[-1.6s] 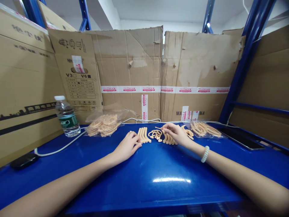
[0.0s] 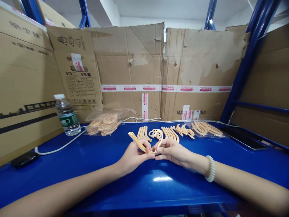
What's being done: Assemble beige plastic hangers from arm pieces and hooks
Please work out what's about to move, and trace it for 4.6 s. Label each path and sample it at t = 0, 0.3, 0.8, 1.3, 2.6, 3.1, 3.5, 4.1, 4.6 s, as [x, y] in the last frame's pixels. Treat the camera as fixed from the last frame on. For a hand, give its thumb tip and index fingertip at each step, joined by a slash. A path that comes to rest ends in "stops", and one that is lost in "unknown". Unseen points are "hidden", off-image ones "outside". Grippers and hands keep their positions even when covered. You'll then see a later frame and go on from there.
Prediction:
beige curved hanger arm: [138, 143] [136, 143] [137, 146] [139, 149] [140, 152] [138, 149] [137, 146] [139, 139] [134, 137]
beige plastic hanger hook: [160, 140] [160, 141] [160, 143] [160, 143] [160, 143] [160, 143] [160, 143] [154, 135] [144, 131]
left hand: [155, 155]/[148, 153] [155, 153]/[147, 152] [156, 155]/[147, 156] [157, 156]/[149, 158] [157, 157]/[150, 160] [156, 158]/[149, 158] [156, 156]/[148, 155] [157, 152]/[149, 144] [152, 144]/[146, 142]
right hand: [156, 150]/[155, 151] [156, 151]/[155, 151] [155, 150]/[156, 151] [154, 153]/[156, 153] [152, 157]/[157, 155] [152, 155]/[157, 153] [151, 153]/[156, 152] [152, 146]/[154, 143] [158, 145]/[152, 143]

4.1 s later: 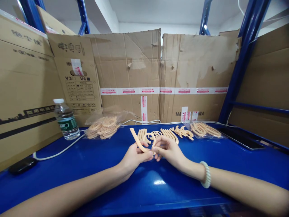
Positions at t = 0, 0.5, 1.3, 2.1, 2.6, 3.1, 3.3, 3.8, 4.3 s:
beige curved hanger arm: [138, 142] [133, 140] [132, 140] [132, 140] [133, 141] [134, 143] stops
beige plastic hanger hook: [153, 138] [143, 134] [143, 134] [146, 133] [148, 135] [148, 140] [147, 142] stops
beige curved hanger arm: [163, 132] [163, 132] [162, 133] [169, 127] [156, 132] [161, 139] [161, 140] [160, 139] [165, 141]
left hand: [156, 154]/[148, 147] [150, 147]/[145, 145] [150, 146]/[145, 145] [151, 148]/[146, 146] [154, 152]/[148, 149] [155, 156]/[151, 152] [156, 158]/[150, 154] [155, 159]/[150, 155] [155, 156]/[150, 154]
right hand: [150, 149]/[153, 146] [157, 148]/[151, 145] [167, 142]/[160, 142] [170, 124]/[168, 125] [161, 138]/[159, 132] [156, 151]/[155, 148] [157, 154]/[155, 151] stops

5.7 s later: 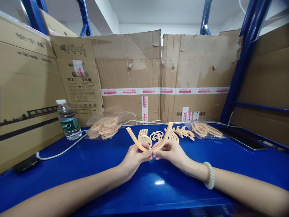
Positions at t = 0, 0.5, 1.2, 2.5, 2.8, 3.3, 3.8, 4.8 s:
beige curved hanger arm: [136, 142] [136, 142] [137, 143] [135, 142] [136, 142] [137, 142] [136, 142] [141, 137]
beige plastic hanger hook: [147, 139] [147, 139] [147, 141] [145, 141] [145, 141] [146, 141] [145, 141] [157, 129]
beige curved hanger arm: [165, 139] [165, 139] [165, 139] [168, 141] [168, 140] [167, 140] [166, 146] [170, 142]
left hand: [155, 151]/[150, 150] [156, 153]/[150, 151] [156, 156]/[151, 154] [155, 155]/[150, 153] [156, 156]/[150, 153] [156, 156]/[150, 155] [156, 155]/[147, 152] [134, 134]/[133, 132]
right hand: [152, 154]/[152, 149] [154, 156]/[152, 153] [154, 157]/[152, 153] [154, 158]/[153, 153] [155, 158]/[153, 152] [155, 158]/[155, 152] [152, 161]/[155, 154] [179, 144]/[182, 141]

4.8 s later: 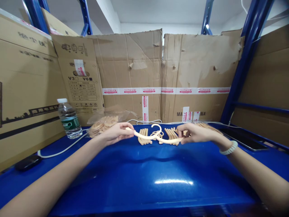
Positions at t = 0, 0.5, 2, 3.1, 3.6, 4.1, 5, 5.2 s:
beige curved hanger arm: [141, 136] [149, 157] [145, 148] stops
beige plastic hanger hook: [158, 128] [163, 145] [158, 138] stops
beige curved hanger arm: [170, 141] [176, 157] [172, 146] stops
beige curved hanger arm: [140, 139] [140, 139] [140, 139] [140, 139] [140, 139] [137, 136] [144, 129] [147, 137]
beige plastic hanger hook: hidden hidden hidden hidden [152, 131] [154, 132] [160, 134] [159, 134]
left hand: [135, 133]/[134, 131] [140, 156]/[139, 156] [135, 139]/[141, 140] [137, 141]/[141, 141] [138, 141]/[141, 141] [138, 141]/[140, 141] [145, 140]/[147, 143] [150, 146]/[147, 143]
right hand: [180, 143]/[182, 141] [191, 159]/[190, 154] [173, 133]/[173, 135] [181, 139]/[184, 142] [166, 133]/[163, 128] unknown

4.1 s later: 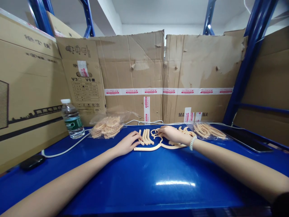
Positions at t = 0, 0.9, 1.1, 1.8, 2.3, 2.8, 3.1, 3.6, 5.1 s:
beige curved hanger arm: [140, 136] [147, 130] [150, 138] [142, 140] [143, 145] [142, 140] [143, 137] [144, 140] [142, 140]
beige plastic hanger hook: [157, 133] [164, 134] [163, 135] [165, 137] [164, 137] [165, 141] [160, 135] [159, 136] [155, 134]
beige curved hanger arm: [172, 135] [172, 135] [172, 135] [172, 135] [172, 135] [172, 135] [172, 135] [172, 135] [170, 128]
left hand: [141, 141]/[143, 142] [148, 141]/[150, 144] [153, 146]/[150, 143] [156, 147]/[150, 148] [155, 148]/[150, 152] [156, 147]/[150, 148] [155, 146]/[149, 142] [159, 152]/[152, 145] [157, 150]/[151, 144]

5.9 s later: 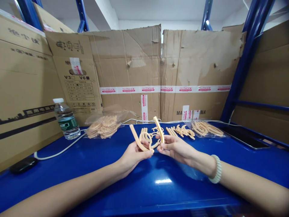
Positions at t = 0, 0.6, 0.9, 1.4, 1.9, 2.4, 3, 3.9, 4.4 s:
beige curved hanger arm: [138, 141] [137, 142] [137, 142] [136, 142] [137, 143] [137, 144] [137, 141] [135, 132] [144, 147]
beige plastic hanger hook: [149, 137] [149, 137] [149, 138] [146, 140] [146, 141] [146, 142] [148, 138] [151, 121] [157, 133]
beige curved hanger arm: [160, 131] [165, 136] [165, 136] [165, 136] [163, 138] [162, 140] [162, 137] [165, 135] [170, 146]
left hand: [155, 154]/[149, 147] [156, 154]/[152, 149] [156, 155]/[153, 151] [156, 156]/[152, 153] [156, 159]/[151, 155] [156, 160]/[150, 154] [156, 155]/[151, 152] [138, 133]/[136, 131] [140, 146]/[138, 145]
right hand: [159, 146]/[157, 137] [156, 152]/[156, 146] [156, 153]/[156, 148] [156, 153]/[155, 147] [156, 159]/[155, 150] [154, 161]/[154, 152] [151, 154]/[154, 148] [172, 137]/[172, 135] [180, 146]/[179, 144]

